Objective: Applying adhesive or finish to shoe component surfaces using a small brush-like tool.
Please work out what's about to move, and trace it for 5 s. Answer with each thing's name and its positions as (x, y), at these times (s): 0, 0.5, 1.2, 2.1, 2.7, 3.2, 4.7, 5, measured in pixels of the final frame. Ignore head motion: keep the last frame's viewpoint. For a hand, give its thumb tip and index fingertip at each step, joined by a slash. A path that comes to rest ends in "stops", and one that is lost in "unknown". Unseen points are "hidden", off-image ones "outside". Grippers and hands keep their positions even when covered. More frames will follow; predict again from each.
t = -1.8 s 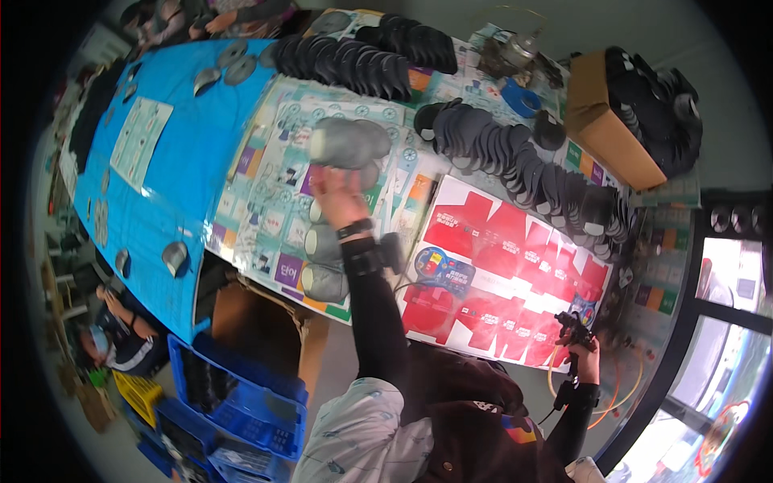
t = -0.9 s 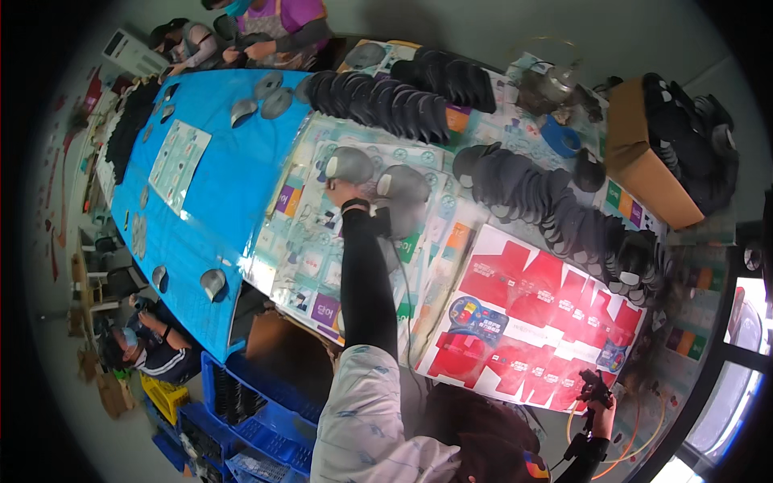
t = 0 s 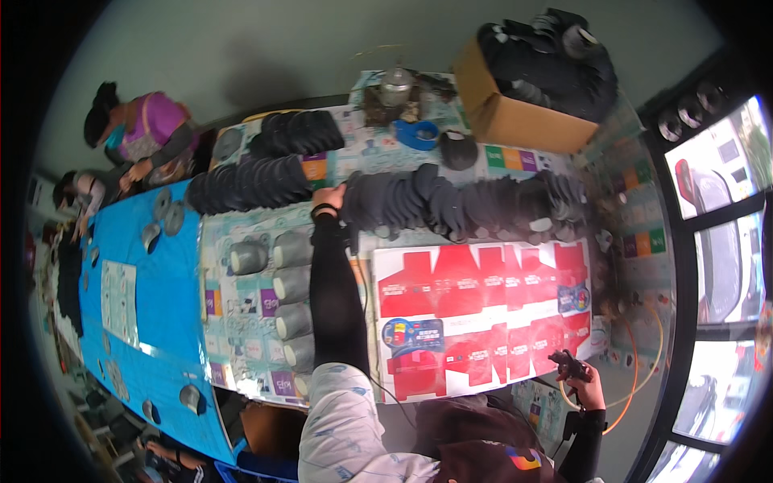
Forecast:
dark gray curved shoe toe cap: (353, 198) (417, 297) (538, 368) (521, 368) (532, 357) (471, 350) (458, 322) (458, 321)
black spray gun with hoses: (570, 367) (560, 355) (569, 352) (586, 346) (587, 346) (566, 358) (508, 335) (509, 331)
left hand: (344, 182)/(336, 192) (389, 309)/(395, 309) (537, 370)/(525, 359) (520, 370)/(514, 356) (526, 364)/(515, 351) (465, 345)/(457, 340) (441, 319)/(437, 319) (442, 319)/(439, 320)
right hand: (570, 382)/(567, 366) (563, 370)/(559, 352) (564, 371)/(560, 353) (580, 358)/(580, 352) (583, 357)/(583, 347) (565, 369)/(566, 356) (509, 338)/(506, 333) (514, 338)/(511, 332)

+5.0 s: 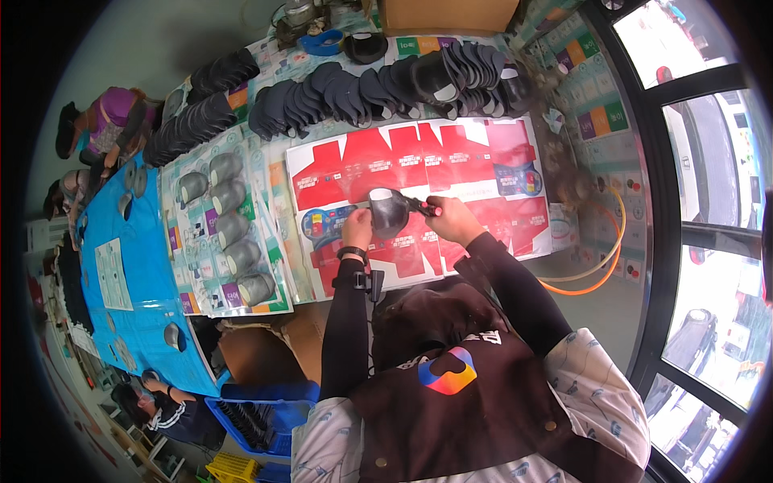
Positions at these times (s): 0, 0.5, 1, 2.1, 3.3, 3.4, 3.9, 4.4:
dark gray curved shoe toe cap: (388, 211) (387, 212) (386, 212) (379, 214) (376, 213) (380, 213) (344, 198) (240, 203)
black spray gun with hoses: (422, 208) (420, 212) (418, 229) (409, 199) (450, 198) (455, 204) (446, 222) (447, 209)
left hand: (367, 209)/(368, 212) (367, 209)/(366, 211) (366, 207)/(365, 209) (341, 216)/(340, 216) (358, 217)/(354, 220) (363, 215)/(357, 218) (316, 209)/(315, 208) (224, 214)/(226, 227)
right hand: (426, 214)/(426, 210) (423, 219)/(423, 216) (421, 230)/(420, 228) (413, 210)/(410, 206) (455, 214)/(452, 206) (459, 218)/(456, 209) (448, 241)/(442, 221) (453, 227)/(443, 216)

